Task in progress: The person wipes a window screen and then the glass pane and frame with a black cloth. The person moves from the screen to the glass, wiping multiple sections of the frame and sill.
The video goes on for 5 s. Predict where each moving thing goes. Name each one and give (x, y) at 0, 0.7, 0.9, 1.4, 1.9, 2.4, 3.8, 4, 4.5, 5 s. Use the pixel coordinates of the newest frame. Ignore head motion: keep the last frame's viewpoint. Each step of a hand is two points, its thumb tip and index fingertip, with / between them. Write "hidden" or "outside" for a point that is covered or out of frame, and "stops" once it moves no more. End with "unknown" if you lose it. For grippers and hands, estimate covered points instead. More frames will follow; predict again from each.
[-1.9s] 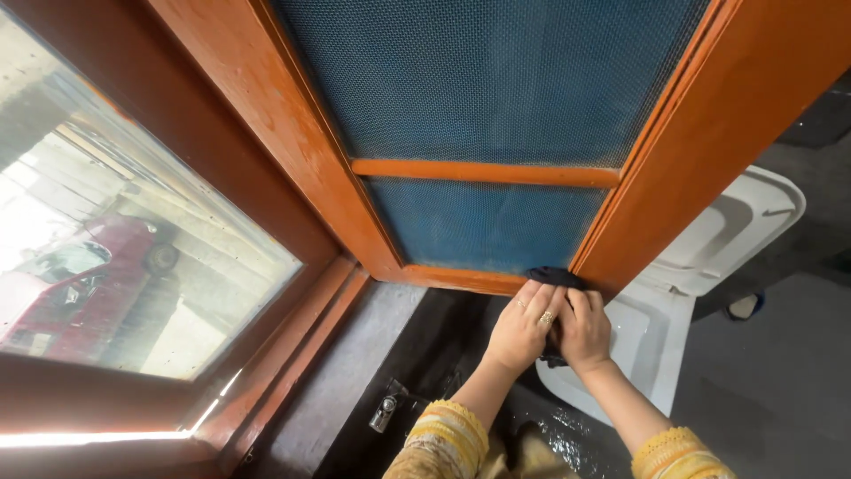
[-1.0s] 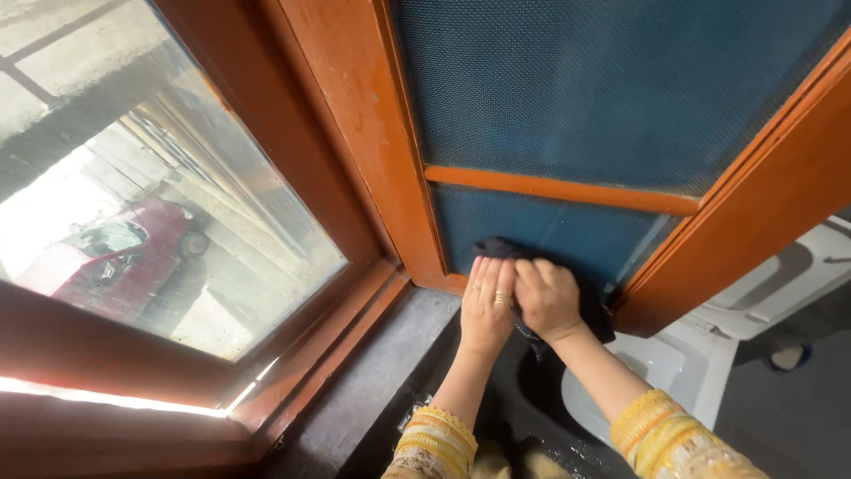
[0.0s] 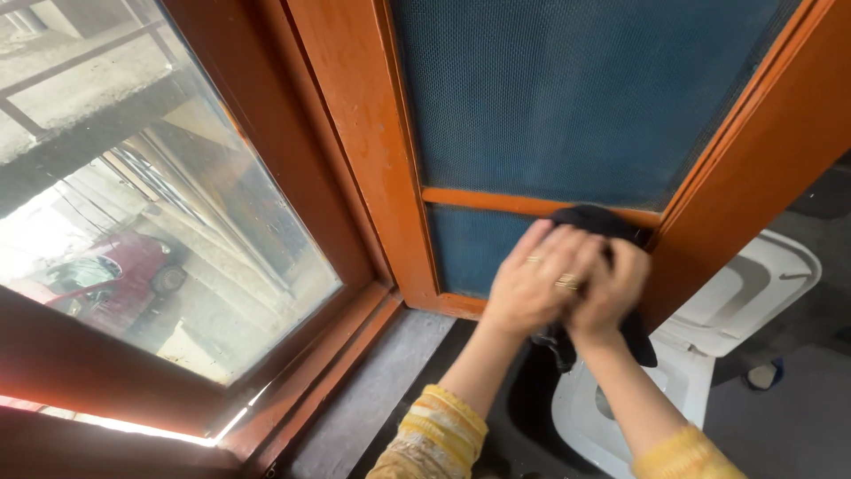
black cloth: (598, 259) (507, 299) (504, 307) (537, 309) (601, 329) (633, 251) (485, 290) (448, 326) (398, 242) (442, 314)
left hand: (569, 273)/(603, 242) (440, 289)/(450, 267) (443, 300)/(450, 279) (515, 313)/(521, 298) (603, 328)/(618, 299) (615, 253)/(647, 209) (419, 292)/(415, 269) (401, 313)/(406, 279) (402, 301)/(399, 288) (428, 361)/(423, 359)
right hand: (588, 252)/(601, 252) (454, 284)/(451, 281) (456, 296)/(453, 290) (527, 315)/(522, 309) (589, 333)/(595, 315) (637, 230)/(636, 221) (426, 279)/(431, 277) (433, 272)/(430, 276) (343, 150)/(316, 122) (401, 310)/(393, 301)

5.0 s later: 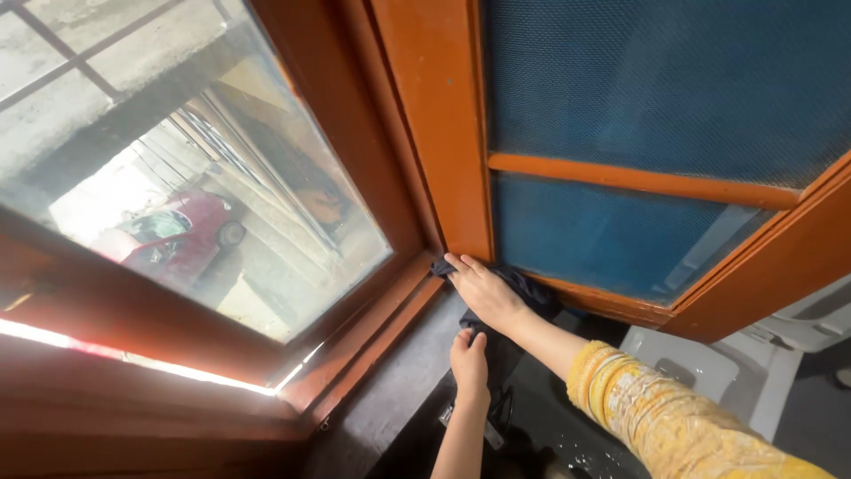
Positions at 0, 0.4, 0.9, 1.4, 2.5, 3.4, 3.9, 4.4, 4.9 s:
black cloth: (505, 290) (522, 307) (624, 344) (708, 341) (647, 248) (772, 131) (678, 127) (614, 124) outside
left hand: (487, 337)/(481, 335) (525, 337)/(513, 329) (586, 347)/(575, 339) (680, 321)/(680, 319) (615, 253)/(613, 240) (601, 176)/(584, 154) (601, 189)/(569, 121) (613, 144)/(519, 110) outside
right hand: (465, 283)/(456, 273) (533, 302)/(511, 280) (639, 332)/(623, 317) (717, 315)/(730, 286) (651, 211)/(654, 176) outside outside outside outside

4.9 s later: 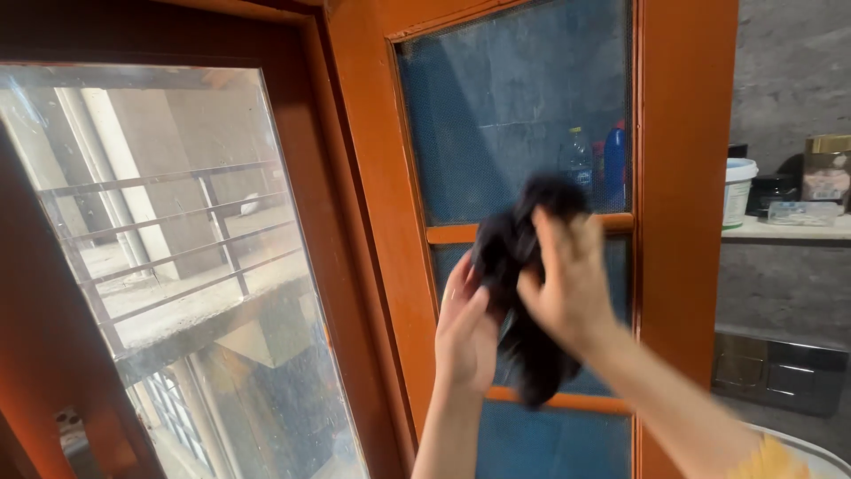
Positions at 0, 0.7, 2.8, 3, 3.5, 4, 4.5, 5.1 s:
black cloth: (521, 279) (505, 124) (638, 160) (662, 303) (641, 464) (601, 369) (484, 428) (494, 466)
left hand: (482, 290)/(479, 251) (461, 242)/(408, 203) (440, 267)/(389, 242) (478, 298)/(429, 275) (520, 337)/(474, 308) (503, 408)/(482, 376) (448, 417)/(444, 383) (475, 463)/(467, 428)
right hand: (526, 269)/(538, 214) outside (638, 43)/(617, 18) (652, 197)/(637, 195) (646, 420)/(616, 413) (632, 337)/(606, 291) (468, 381)/(456, 367) (492, 456)/(474, 444)

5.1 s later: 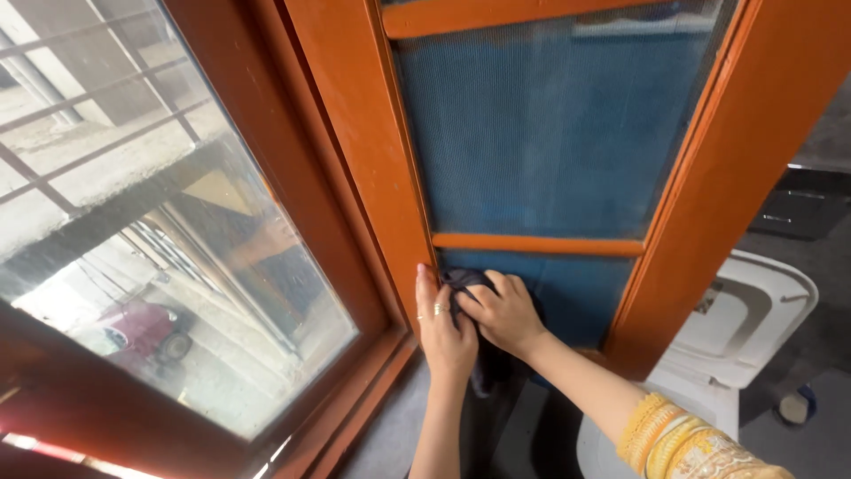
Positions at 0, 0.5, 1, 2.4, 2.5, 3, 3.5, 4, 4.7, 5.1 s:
black cloth: (476, 313) (552, 339) (584, 340) (606, 382) (593, 379) (555, 384) (522, 388) (510, 391) (414, 401) (429, 396)
left hand: (456, 312)/(446, 281) (470, 328)/(472, 284) (458, 331)/(470, 298) (509, 395)/(513, 353) (506, 392)/(513, 353) (503, 384)/(507, 355) (503, 379)/(511, 353) (497, 399)/(483, 368) (438, 424)/(403, 400) (431, 423)/(405, 400)
right hand: (474, 304)/(454, 294) (579, 312)/(548, 302) (598, 315)/(571, 304) (598, 397)/(586, 390) (585, 391)/(575, 385) (501, 383)/(492, 374) (523, 405)/(512, 395) (520, 400)/(520, 399) (401, 382)/(398, 372) (432, 385)/(435, 383)

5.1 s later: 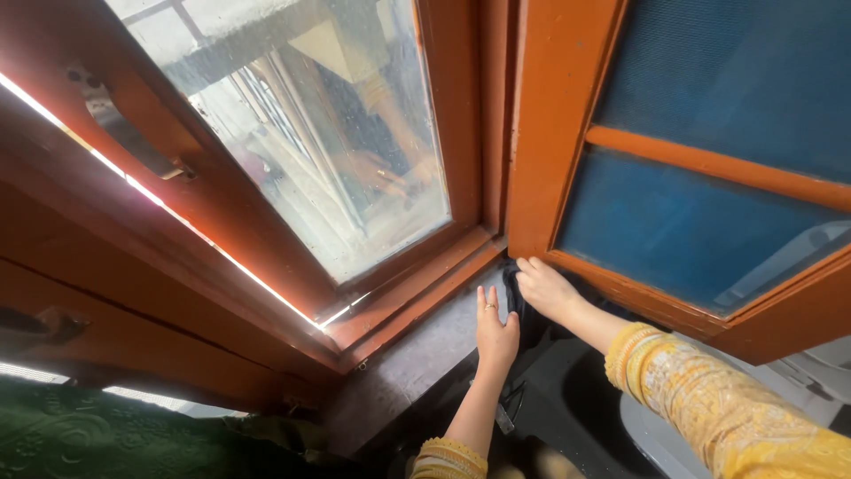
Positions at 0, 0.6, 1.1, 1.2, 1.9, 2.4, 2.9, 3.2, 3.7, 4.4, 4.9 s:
black cloth: (515, 293) (585, 323) (616, 341) (629, 329) (529, 263) (433, 238) (273, 123) outside outside outside outside
left hand: (513, 315)/(492, 287) (527, 284)/(501, 262) (587, 270)/(569, 236) (600, 285)/(571, 233) (504, 204)/(491, 196) (389, 189)/(360, 154) (181, 136)/(100, 144) (186, 202)/(100, 199) (156, 216)/(50, 212) (202, 221)/(80, 216) (215, 247)/(157, 234)
right hand: (521, 284)/(524, 283) (585, 303)/(578, 290) (615, 309)/(606, 299) (626, 308)/(626, 289) (555, 255)/(555, 242) (436, 226)/(431, 124) outside unknown

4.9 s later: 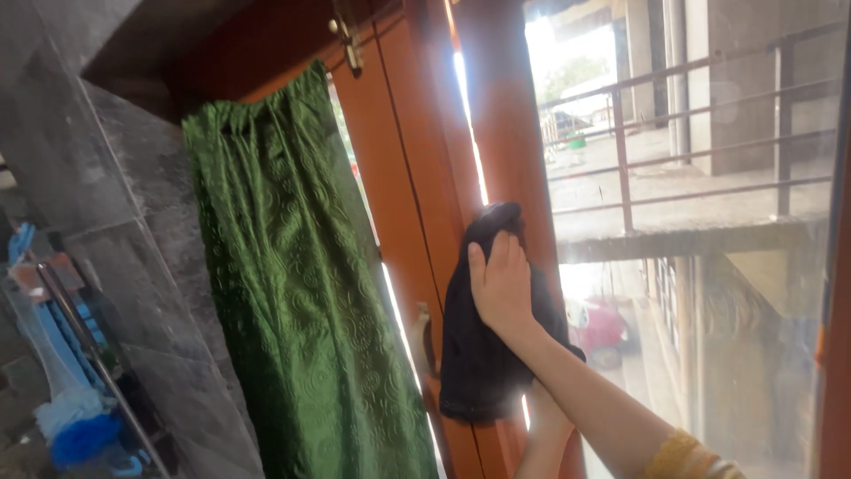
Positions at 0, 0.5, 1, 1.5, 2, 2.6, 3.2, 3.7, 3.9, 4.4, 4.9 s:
black cloth: (485, 326) (475, 190) (504, 366) (530, 453) (533, 442) outside outside outside outside (631, 391) (616, 365)
left hand: (575, 372)/(552, 342) (534, 367)/(481, 316) (485, 430)/(460, 402) outside outside outside outside (601, 443)/(565, 382) (629, 369)/(560, 312) (589, 308)/(566, 297) (570, 290)/(572, 293)
right hand: (475, 246)/(499, 235) (423, 45)/(439, 24) (463, 327)/(492, 308) (522, 427)/(537, 413) (511, 402)/(531, 373) outside outside outside outside (622, 323)/(607, 283) (589, 305)/(605, 297)

